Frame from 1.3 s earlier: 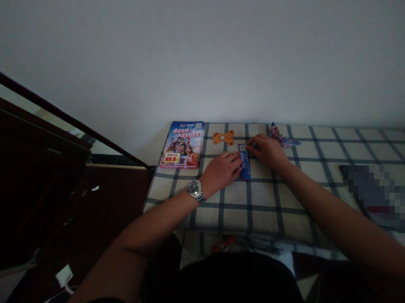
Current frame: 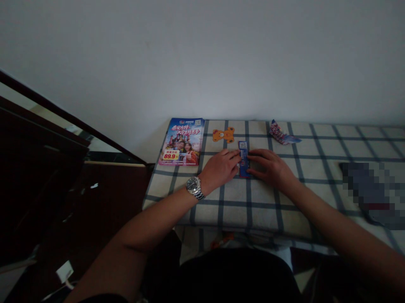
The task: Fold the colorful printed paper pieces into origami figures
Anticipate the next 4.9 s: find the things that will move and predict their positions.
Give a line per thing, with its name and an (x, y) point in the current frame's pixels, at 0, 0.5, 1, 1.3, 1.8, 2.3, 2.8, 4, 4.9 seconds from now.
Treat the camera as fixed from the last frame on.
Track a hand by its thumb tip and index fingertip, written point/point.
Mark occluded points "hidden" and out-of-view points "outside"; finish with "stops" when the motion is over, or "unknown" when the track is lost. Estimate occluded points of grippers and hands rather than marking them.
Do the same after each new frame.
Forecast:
right hand: (249, 170)/(245, 158) (249, 175)/(245, 158) (252, 169)/(247, 162) (249, 159)/(250, 158) (248, 160)/(249, 160) (249, 175)/(247, 160) (250, 159)/(251, 159) (248, 139)/(249, 141) (247, 158)/(242, 154)

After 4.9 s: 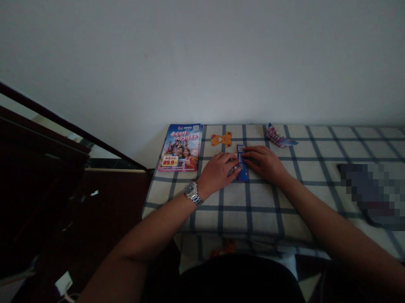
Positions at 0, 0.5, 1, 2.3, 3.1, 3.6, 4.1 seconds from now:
folded blue printed flyer paper: (242, 163) (237, 161) (234, 161) (237, 161) (237, 158) (238, 160) (236, 161)
left hand: (240, 169)/(240, 163) (240, 172)/(239, 162) (234, 169)/(235, 159) (233, 164)/(234, 164) (232, 162)/(234, 162) (235, 168)/(238, 162) (230, 164)/(233, 163)
right hand: (245, 161)/(241, 157) (245, 162)/(239, 157) (246, 164)/(242, 160) (247, 162)/(244, 156) (242, 170)/(235, 163) (245, 170)/(235, 168) (245, 170)/(239, 168)

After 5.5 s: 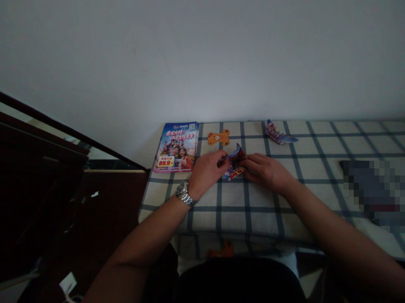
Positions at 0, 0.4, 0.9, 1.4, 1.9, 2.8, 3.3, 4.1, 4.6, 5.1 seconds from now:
folded blue printed flyer paper: (235, 162) (236, 163) (238, 163) (237, 162) (239, 163) (239, 160) (237, 167) (239, 169) stops
left hand: (227, 161)/(226, 163) (228, 161)/(229, 160) (232, 162)/(231, 164) (230, 163)/(232, 159) (231, 164)/(234, 160) (224, 162)/(235, 154) (231, 156)/(230, 159) (232, 159)/(228, 162) (235, 160)/(230, 163) (236, 162)/(229, 165)
right hand: (245, 171)/(239, 168) (247, 169)/(239, 165) (248, 170)/(238, 165) (247, 165)/(250, 160) (249, 162)/(245, 156) (251, 156)/(246, 154) (247, 165)/(243, 164) (248, 164)/(245, 158) (248, 163)/(245, 158) (248, 160)/(246, 158)

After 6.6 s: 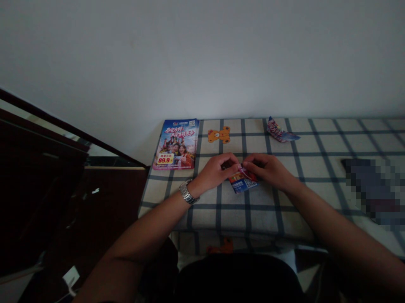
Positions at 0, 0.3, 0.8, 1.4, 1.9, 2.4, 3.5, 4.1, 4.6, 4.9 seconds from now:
folded blue printed flyer paper: (242, 178) (242, 178) (241, 180) (240, 176) (239, 176) (235, 163) (240, 167) (240, 163) stops
left hand: (242, 166)/(238, 170) (242, 167)/(237, 170) (243, 169)/(238, 172) (239, 164)/(235, 167) (240, 164)/(236, 167) (231, 153)/(229, 156) (239, 167)/(239, 160) (236, 162)/(235, 158) (235, 161)/(235, 154) (234, 161)/(235, 153)
right hand: (244, 165)/(244, 170) (244, 165)/(245, 172) (244, 165)/(248, 174) (245, 165)/(245, 170) (245, 164)/(244, 169) (246, 167)/(243, 161) (246, 160)/(245, 154) (242, 164)/(239, 154) (243, 163)/(237, 154) (244, 163)/(236, 156)

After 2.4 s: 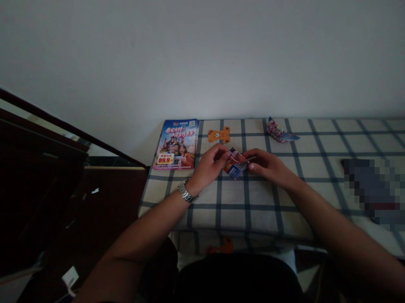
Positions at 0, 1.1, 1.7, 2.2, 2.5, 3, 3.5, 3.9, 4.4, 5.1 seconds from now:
left hand: (231, 153)/(229, 156) (238, 168)/(239, 160) (236, 163)/(235, 158) (235, 161)/(235, 154) (234, 161)/(235, 153) (235, 162)/(237, 152) (235, 162)/(237, 153) (237, 163)/(239, 153) (236, 160)/(239, 155) (240, 165)/(239, 158)
right hand: (246, 167)/(242, 161) (246, 160)/(245, 154) (242, 164)/(239, 154) (243, 163)/(237, 154) (244, 163)/(236, 156) (243, 164)/(235, 156) (244, 163)/(236, 158) (244, 163)/(238, 159) (246, 160)/(245, 153) (242, 162)/(241, 161)

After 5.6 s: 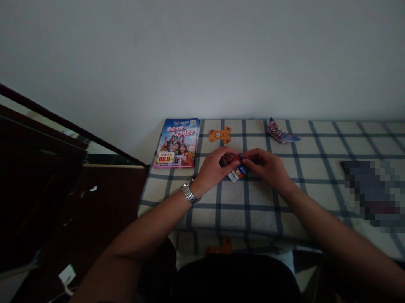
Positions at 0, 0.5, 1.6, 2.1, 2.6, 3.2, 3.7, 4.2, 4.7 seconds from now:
folded blue printed flyer paper: (236, 167) (236, 168) (238, 164) (236, 162) (242, 153) (243, 149) (247, 154) (246, 158) (239, 166)
left hand: (238, 162)/(237, 157) (238, 163)/(237, 158) (239, 165)/(236, 152) (236, 165)/(237, 154) (234, 163)/(234, 152) (232, 161)/(232, 155) (236, 168)/(239, 167) (236, 169)/(238, 168) (238, 169)/(240, 159)
right hand: (243, 162)/(243, 158) (242, 163)/(240, 158) (245, 158)/(248, 156) (244, 160)/(247, 156) (252, 152)/(257, 150) (253, 152)/(257, 150) (257, 157)/(253, 151) (255, 152)/(254, 147) (248, 164)/(243, 153)

